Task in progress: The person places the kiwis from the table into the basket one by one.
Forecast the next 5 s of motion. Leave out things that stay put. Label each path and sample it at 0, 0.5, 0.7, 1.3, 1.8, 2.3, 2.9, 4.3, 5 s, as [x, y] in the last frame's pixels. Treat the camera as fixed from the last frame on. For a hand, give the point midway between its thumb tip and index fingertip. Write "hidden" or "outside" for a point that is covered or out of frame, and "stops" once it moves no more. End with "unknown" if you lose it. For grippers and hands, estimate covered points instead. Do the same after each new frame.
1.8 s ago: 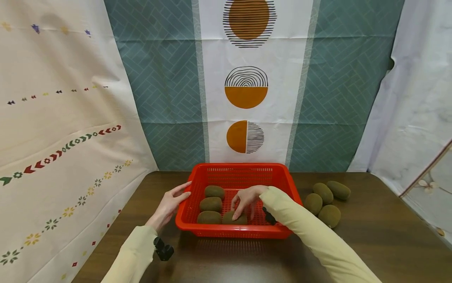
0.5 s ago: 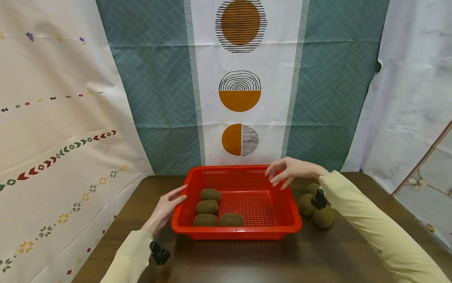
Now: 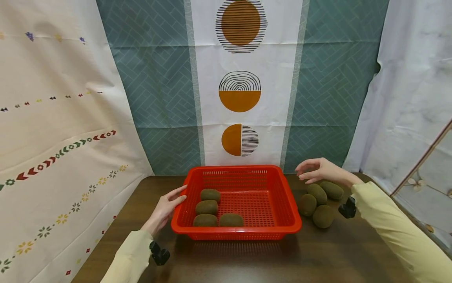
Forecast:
brown kiwi: [332, 190] [332, 190] [332, 190] [332, 190] [331, 190] [331, 189] [326, 180] [268, 166] [233, 179]
right hand: [299, 174] [326, 177] [332, 181] [335, 186] [331, 186] [332, 187] [329, 179] [270, 164] [232, 178]

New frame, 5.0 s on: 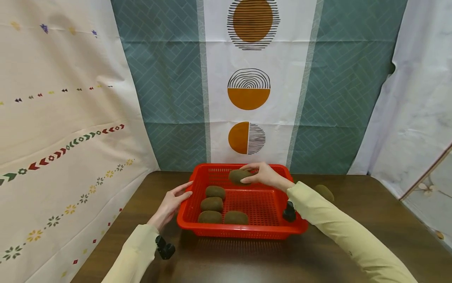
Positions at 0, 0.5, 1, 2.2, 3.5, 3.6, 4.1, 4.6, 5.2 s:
brown kiwi: [241, 177] [235, 192] [235, 202] [236, 206] stops
right hand: [239, 176] [232, 190] [231, 199] [237, 187] [300, 166] [305, 168] [320, 179] [324, 186] [321, 190]

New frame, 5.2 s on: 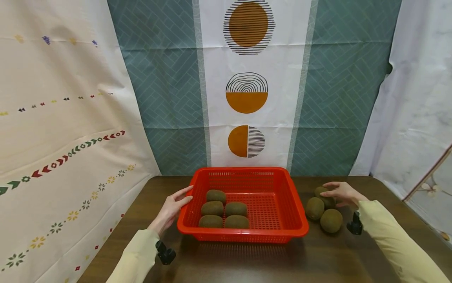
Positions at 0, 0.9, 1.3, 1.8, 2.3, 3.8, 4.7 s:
brown kiwi: [325, 197] [323, 189] [318, 184] [298, 176] [266, 183] [236, 196] [236, 196]
right hand: [322, 192] [321, 182] [317, 179] [296, 171] [261, 179] [233, 194] [240, 177]

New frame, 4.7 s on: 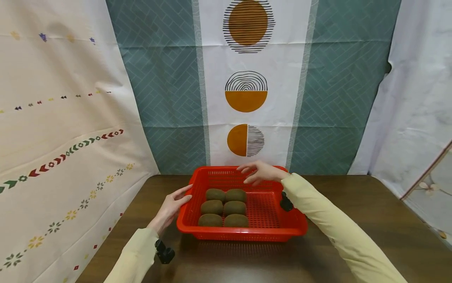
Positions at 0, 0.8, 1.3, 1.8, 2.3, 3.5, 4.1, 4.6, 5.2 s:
brown kiwi: [330, 220] [330, 220] [330, 220] [330, 220] [330, 220] [335, 222] [330, 211] [314, 193] [276, 190]
right hand: [239, 176] [280, 164] [314, 178] [330, 196] [333, 209] [335, 217] [330, 202] [312, 186] [272, 186]

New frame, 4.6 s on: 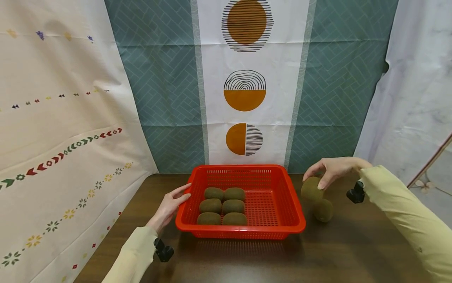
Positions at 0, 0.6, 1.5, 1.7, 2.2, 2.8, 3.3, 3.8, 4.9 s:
brown kiwi: [312, 191] [274, 188] [256, 212] [256, 214] [256, 217] stops
right hand: [310, 184] [270, 184] [251, 209] [250, 211] [250, 216] [249, 207] [262, 181] [287, 175] [320, 204]

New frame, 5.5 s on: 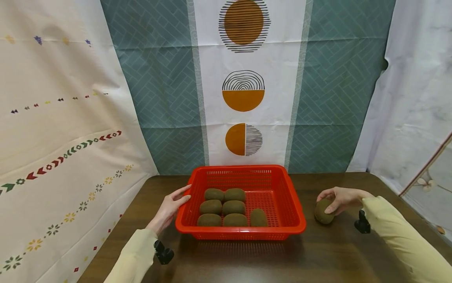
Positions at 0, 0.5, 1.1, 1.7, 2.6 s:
brown kiwi: [325, 211] [321, 193] [282, 174] [258, 188] hidden
right hand: [321, 208] [317, 190] [277, 172] [253, 187] unknown

